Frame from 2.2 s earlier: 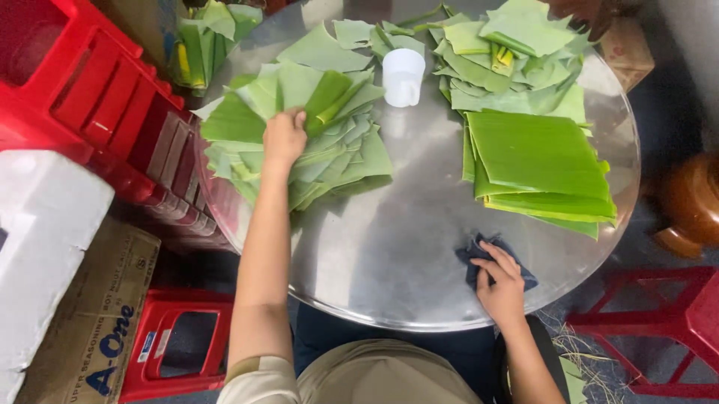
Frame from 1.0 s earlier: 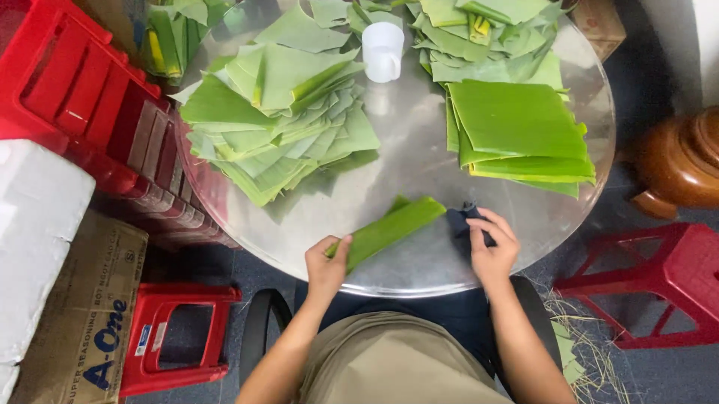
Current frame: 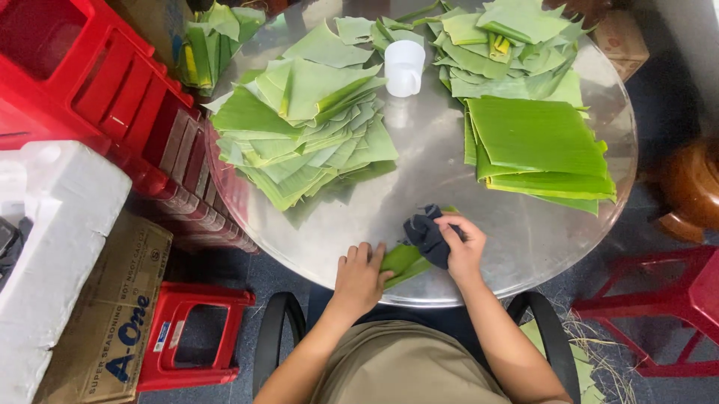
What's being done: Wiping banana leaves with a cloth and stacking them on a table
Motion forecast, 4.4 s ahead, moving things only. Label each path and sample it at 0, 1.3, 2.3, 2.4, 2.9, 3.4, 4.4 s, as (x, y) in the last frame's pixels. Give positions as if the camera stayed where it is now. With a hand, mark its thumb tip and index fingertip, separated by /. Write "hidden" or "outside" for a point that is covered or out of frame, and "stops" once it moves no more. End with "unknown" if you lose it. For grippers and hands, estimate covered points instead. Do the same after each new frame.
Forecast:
dark blue cloth: (430, 236) (411, 257) (387, 235) (383, 225) (375, 201) (376, 198) (405, 267)
squarish banana leaf piece: (411, 256) (421, 241) (436, 247) (434, 242) (436, 239) stops
left hand: (395, 275)/(384, 245) (372, 276)/(370, 267) (397, 298)/(380, 240) (397, 297)/(378, 238) (394, 295)/(377, 239) (381, 255)/(364, 219) (373, 234)/(363, 200)
right hand: (441, 225)/(437, 222) (411, 240)/(409, 239) (385, 237)/(379, 227) (379, 226)/(375, 215) (361, 201)/(365, 184) (359, 198)/(362, 182) (385, 279)/(383, 274)

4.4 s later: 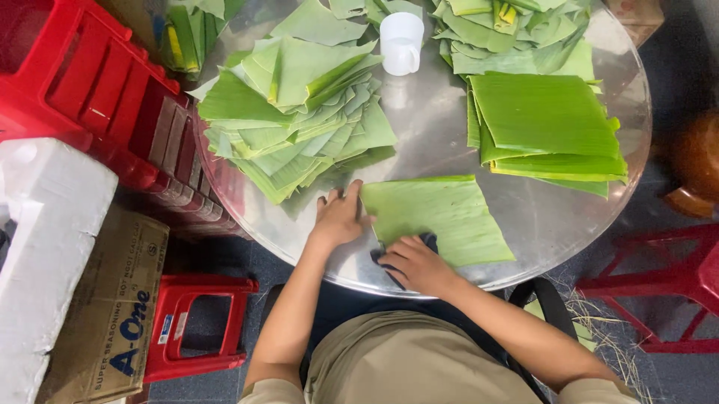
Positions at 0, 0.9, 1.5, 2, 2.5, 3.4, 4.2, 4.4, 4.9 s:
dark blue cloth: (404, 256) (410, 200) (402, 197) (405, 226) (411, 281) (480, 218) (446, 242) (413, 262) (506, 232)
left hand: (371, 222)/(360, 186) (391, 266)/(363, 196) (393, 266)/(363, 197) (388, 266)/(363, 196) (387, 252)/(363, 196) (396, 273)/(382, 237) (401, 284)/(388, 229) (395, 291)/(387, 230) (417, 282)/(388, 229)
right hand: (385, 268)/(382, 263) (384, 196)/(382, 193) (377, 190)/(377, 190) (378, 220)/(379, 218) (393, 288)/(393, 282) (462, 206)/(460, 196) (425, 224)/(426, 224) (398, 256)/(397, 237) (497, 223)/(501, 208)

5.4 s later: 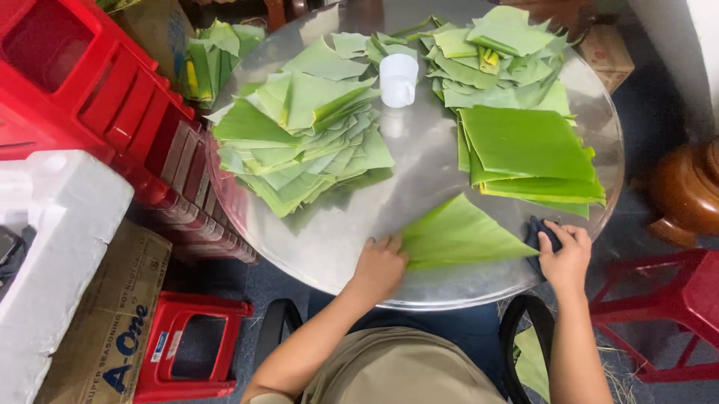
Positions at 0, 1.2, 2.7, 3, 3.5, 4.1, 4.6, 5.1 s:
squarish banana leaf piece: (458, 237) (422, 239) (425, 223) (424, 227) (418, 232) stops
left hand: (400, 271)/(402, 260) (379, 237)/(375, 223) (387, 270)/(389, 240) (378, 267)/(386, 245) (394, 292)/(387, 244) (389, 292)/(389, 258) (393, 289)/(397, 281) (389, 291)/(392, 284)
right hand: (540, 233)/(546, 220) (433, 268)/(440, 265) (406, 253)/(400, 251) (404, 248)/(398, 248) (393, 257)/(394, 252) (388, 254)/(393, 250) (410, 292)/(402, 276) (451, 256)/(441, 258)

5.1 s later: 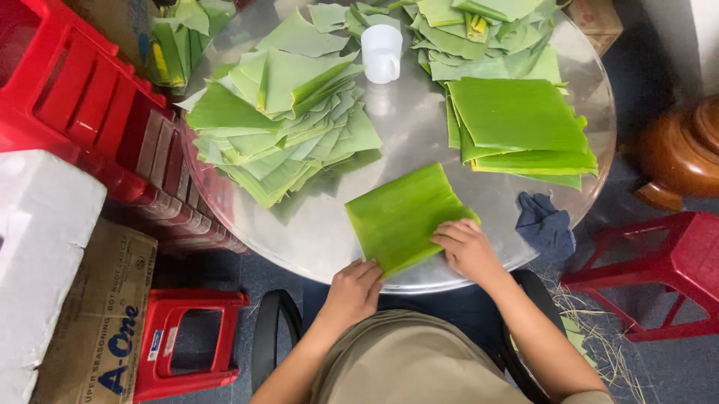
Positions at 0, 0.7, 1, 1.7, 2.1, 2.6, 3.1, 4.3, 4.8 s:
dark blue cloth: (545, 226) (545, 226) (545, 226) (545, 226) (545, 226) (443, 191) (437, 165) (432, 229) (442, 217)
left hand: (382, 278)/(385, 271) (364, 207)/(361, 197) (371, 203)/(373, 191) (357, 217)/(365, 207) (359, 232)/(354, 217) (358, 236)/(347, 193) (357, 236)/(345, 193) (371, 289)/(378, 236) (386, 275)/(388, 264)
right hand: (443, 239)/(433, 241) (403, 239)/(419, 238) (390, 242)/(383, 224) (386, 195)/(398, 174) (474, 207)/(490, 194) (434, 193)/(432, 192) (421, 166)/(421, 158) (418, 235)/(415, 221) (426, 222)/(424, 208)

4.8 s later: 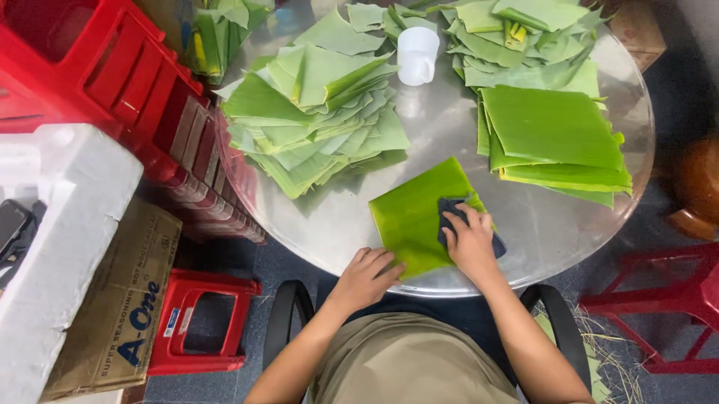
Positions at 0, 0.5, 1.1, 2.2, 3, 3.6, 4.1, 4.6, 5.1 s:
dark blue cloth: (464, 226) (461, 226) (417, 252) (452, 203) (500, 185) (510, 268) (336, 227) (389, 176) (400, 220)
squarish banana leaf piece: (429, 218) (429, 217) (432, 220) (427, 225) (433, 220) (406, 211) (377, 236) (379, 222) (379, 217)
left hand: (403, 278)/(406, 267) (395, 273)/(386, 249) (399, 286)/(397, 271) (390, 293)/(393, 291) (392, 274)/(395, 275) (352, 188)/(362, 187) (300, 222)/(306, 225) (304, 234)/(306, 237) (305, 234)/(305, 237)
right hand: (446, 230)/(446, 215) (444, 227)/(442, 217) (400, 265)/(392, 248) (431, 215)/(428, 203) (497, 175)/(492, 167) (537, 268)/(510, 241) (336, 237)/(330, 227) (372, 180)/(372, 174) (389, 232)/(384, 221)

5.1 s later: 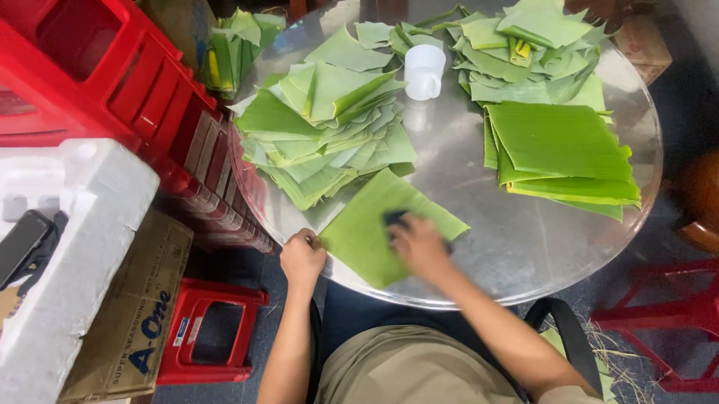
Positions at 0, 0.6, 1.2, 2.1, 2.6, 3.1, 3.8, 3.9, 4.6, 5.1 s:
dark blue cloth: (409, 230) (521, 307) (500, 330) (487, 292) (537, 283) (459, 247) (376, 232) (371, 232) (432, 209) (395, 230)
squarish banana leaf piece: (388, 227) (436, 214) (572, 128) (567, 139) stops
banana leaf piece with pointed corner: (346, 92) (346, 92) (346, 92) (343, 83) (442, 228) (425, 236) (441, 229) stops
left hand: (314, 243)/(314, 246) (399, 170)/(400, 182) (499, 93)/(499, 99) (328, 111)/(332, 100) (403, 280)/(418, 269) (400, 277)/(396, 249) (402, 281)/(351, 224) stops
right hand: (397, 242)/(393, 231) (512, 307)/(500, 296) (493, 335)/(480, 325) (488, 290)/(477, 280) (555, 281)/(544, 264) (459, 240)/(456, 213) (376, 248)/(363, 235) (371, 247)/(359, 236) (411, 213)/(403, 208) (387, 243)/(368, 237)

